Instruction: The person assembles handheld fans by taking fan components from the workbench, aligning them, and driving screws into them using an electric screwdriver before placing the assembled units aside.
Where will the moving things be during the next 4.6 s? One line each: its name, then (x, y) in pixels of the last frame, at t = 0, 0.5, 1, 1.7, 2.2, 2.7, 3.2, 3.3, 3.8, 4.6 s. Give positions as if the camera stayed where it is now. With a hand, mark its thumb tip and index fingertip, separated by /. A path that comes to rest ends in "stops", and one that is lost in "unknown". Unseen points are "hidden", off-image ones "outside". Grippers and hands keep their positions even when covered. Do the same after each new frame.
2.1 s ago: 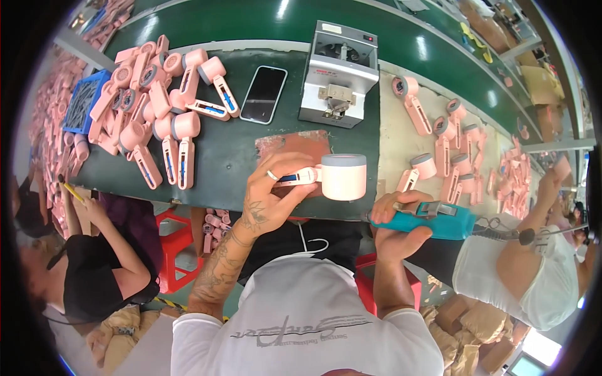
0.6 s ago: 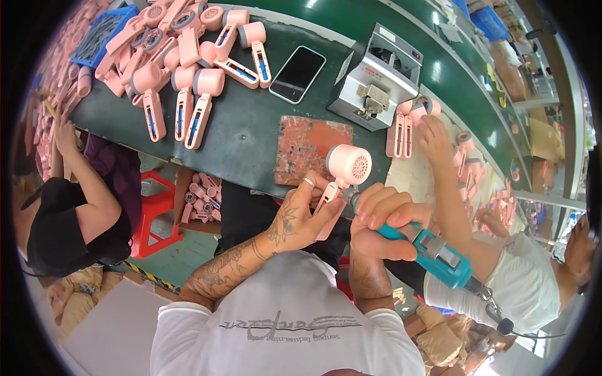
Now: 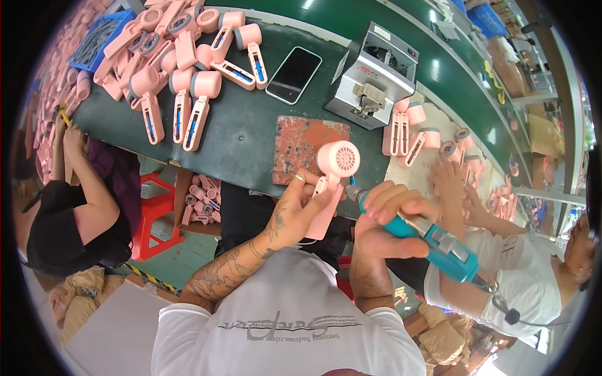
teal electric screwdriver: (428, 240) (427, 132) (427, 132) (427, 132) (427, 132) (427, 132) (423, 123) (425, 145) (460, 251) (464, 268)
pink handheld fan: (330, 182) (320, 172) (321, 182) (421, 245) (479, 170) (477, 177) stops
pink fan handle cover: (323, 214) (342, 195) (382, 212) (467, 191) (494, 182) (469, 197) stops
pink handheld fan: hidden hidden (461, 195) (461, 195) (461, 195) (461, 195) (461, 195) (461, 195) (442, 181) (407, 184)
left hand: (324, 190)/(324, 188) (326, 196)/(322, 165) (329, 206)/(329, 174) (365, 238)/(380, 220) (328, 170)/(330, 163) (329, 172)/(329, 168) (332, 160)/(327, 156) (347, 155)/(343, 150) (427, 202)/(425, 179) (375, 195)/(372, 183)
right hand: (425, 263)/(407, 203) (355, 202)/(385, 171) (362, 219)/(380, 199) (430, 263)/(449, 259) (487, 170)/(484, 175) (475, 196)/(479, 199) (382, 121)/(402, 106) (388, 140)/(402, 123) (468, 272)/(456, 227) (469, 303)/(468, 242)

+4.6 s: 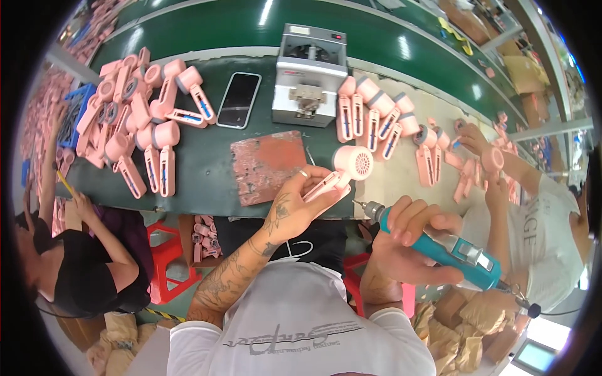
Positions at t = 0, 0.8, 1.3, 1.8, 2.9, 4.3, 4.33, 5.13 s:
teal electric screwdriver: (442, 246) (412, 213) (408, 208) (412, 213) (422, 211) (359, 150) (361, 144) (340, 86)
pink handheld fan: (342, 173) (299, 164) (311, 166) (311, 166) (316, 166) (284, 162) (285, 161) (284, 156)
left hand: (338, 191)/(335, 180) (300, 177)/(296, 159) (312, 193)/(313, 184) (317, 195)/(314, 190) (300, 178)/(300, 161) (295, 172)/(293, 160) (295, 170)/(293, 159) (300, 170)/(295, 143)
right hand: (463, 284)/(439, 215) (444, 250)/(405, 185) (447, 246)/(402, 181) (454, 246)/(404, 188) (442, 230)/(406, 181) (382, 167)/(344, 134) (385, 159)/(346, 131) (336, 78)/(325, 83)

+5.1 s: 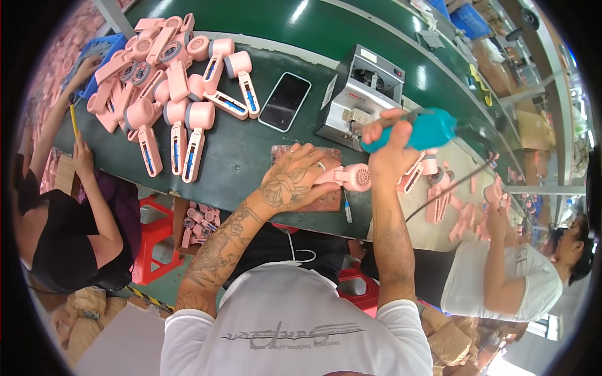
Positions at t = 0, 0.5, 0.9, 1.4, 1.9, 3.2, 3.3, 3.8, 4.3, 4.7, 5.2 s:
teal electric screwdriver: (414, 133) (411, 161) (402, 168) (404, 172) (401, 180) (416, 178) (417, 178) (418, 178) (413, 171) (408, 170) (404, 171)
pink handheld fan: (340, 177) (339, 177) (336, 181) (334, 180) (333, 165) (336, 161) (337, 161) (338, 160) (338, 157) (337, 158) (337, 163)
left hand: (333, 187)/(334, 161) (332, 185)/(333, 161) (330, 183)/(335, 168) (328, 181)/(330, 169) (327, 185)/(332, 172) (328, 193)/(330, 177) (329, 193)/(330, 177) (332, 194)/(331, 175) (329, 191)/(329, 171) (328, 192)/(328, 174) (333, 189)/(333, 173)
right hand: (401, 118)/(384, 117) (407, 162)/(381, 139) (407, 172)/(372, 145) (414, 181)/(380, 146) (413, 195)/(377, 157) unknown

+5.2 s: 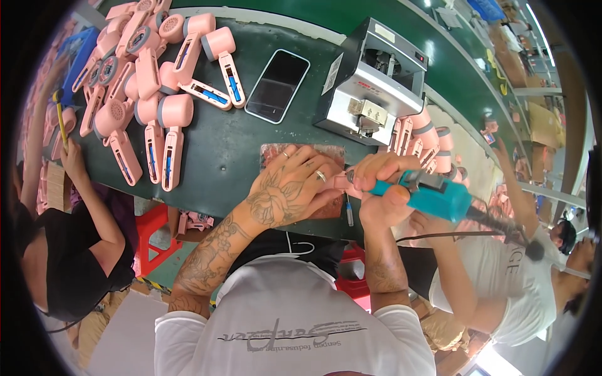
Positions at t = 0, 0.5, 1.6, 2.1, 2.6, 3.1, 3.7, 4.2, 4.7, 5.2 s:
teal electric screwdriver: (421, 193) (437, 140) (408, 197) (416, 270) (399, 277) (405, 292) (438, 244) (428, 213) (428, 212) (439, 123)
pink handheld fan: (340, 182) (342, 181) (331, 175) (103, 123) hidden hidden hidden hidden hidden hidden
pink handheld fan: hidden (424, 209) (424, 209) (424, 209) (424, 209) (431, 191) (351, 190) (344, 195) (345, 195) (343, 188)
left hand: (334, 194)/(336, 175) (329, 188)/(334, 168) (327, 184)/(333, 164) (108, 133)/(106, 114) (233, 98)/(222, 66) (422, 208)/(414, 203) (331, 197)/(332, 179) (333, 198)/(325, 183) (339, 200)/(334, 181) (335, 193)/(338, 167)
right hand: (386, 195)/(388, 172) (418, 131)/(403, 111) (387, 200)/(370, 182) (428, 284)/(400, 246) (378, 291)/(373, 251) (393, 304)/(387, 268) (434, 262)/(404, 207) (421, 233)/(394, 171) (420, 235)/(392, 167) (429, 121)/(407, 97)

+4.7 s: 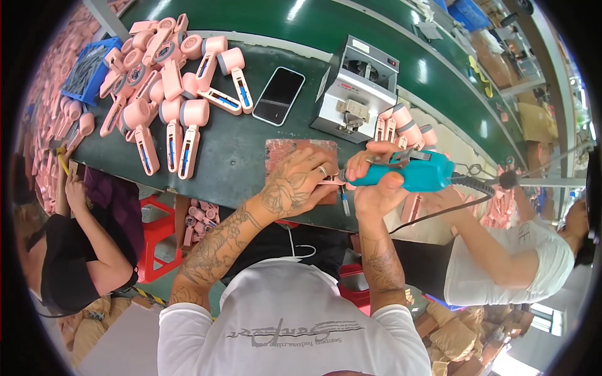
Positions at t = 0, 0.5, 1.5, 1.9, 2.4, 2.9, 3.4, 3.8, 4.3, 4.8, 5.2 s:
teal electric screwdriver: (406, 172) (406, 104) (407, 133) (393, 143) (398, 130) (406, 121) (399, 159) (392, 155) (415, 233) (407, 249) (414, 269)
pink handheld fan: (339, 180) (336, 174) (335, 169) (335, 171) (334, 169) (334, 168) (336, 169) (333, 166) (170, 121) hidden hidden
left hand: (334, 188)/(329, 172) (330, 182)/(332, 159) (331, 178)/(328, 150) (330, 179)/(326, 151) (330, 177)/(325, 153) (324, 174)/(329, 155) (325, 174)/(329, 154) (324, 171)/(329, 153) (170, 149)/(170, 141) (231, 98)/(222, 78) (404, 154)/(393, 142)
right hand: (400, 186)/(372, 144) (394, 99)/(380, 90) (391, 122)/(375, 116) (374, 138)/(363, 131) (383, 121)/(370, 118) (397, 110)/(375, 110) (388, 161)/(368, 148) (376, 155)/(361, 150) (433, 244)/(399, 213) (406, 266)/(382, 232) (410, 286)/(386, 250)

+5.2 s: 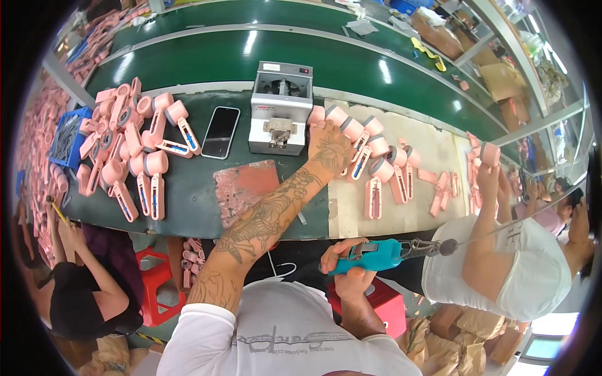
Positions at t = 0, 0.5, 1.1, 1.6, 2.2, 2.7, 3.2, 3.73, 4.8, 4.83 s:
teal electric screwdriver: (368, 258) (361, 231) (319, 165) (316, 162) (317, 164) (309, 103) (315, 128) (310, 139) (314, 140) (316, 139)
pink handheld fan: (348, 136) (309, 179) (271, 195) (275, 195) (271, 192) (273, 186) (273, 181) (275, 183) stops
left hand: (352, 153)/(339, 144) (300, 193)/(298, 178) (276, 202)/(270, 189) (277, 205)/(270, 187) (278, 197)/(274, 187) (275, 193)/(274, 175) (278, 192)/(272, 169) (277, 192)/(271, 170) stops
right hand: (362, 275)/(337, 245) (354, 247)/(334, 222) (310, 177)/(294, 151) (297, 173)/(287, 150) (307, 176)/(292, 149) (293, 100)/(289, 100) (297, 125)/(291, 123) (293, 143)/(288, 133) (303, 144)/(295, 133) (306, 142)/(296, 133)

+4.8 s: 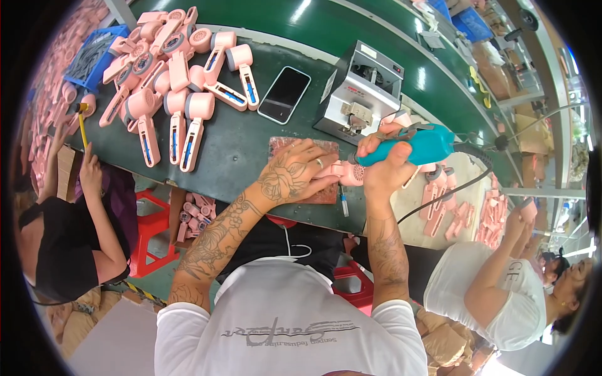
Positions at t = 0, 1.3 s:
teal electric screwdriver: (410, 148) (432, 133)
left hand: (333, 178)/(335, 158) (344, 203)/(351, 185)
right hand: (409, 150)/(384, 130) (435, 129)/(409, 109)

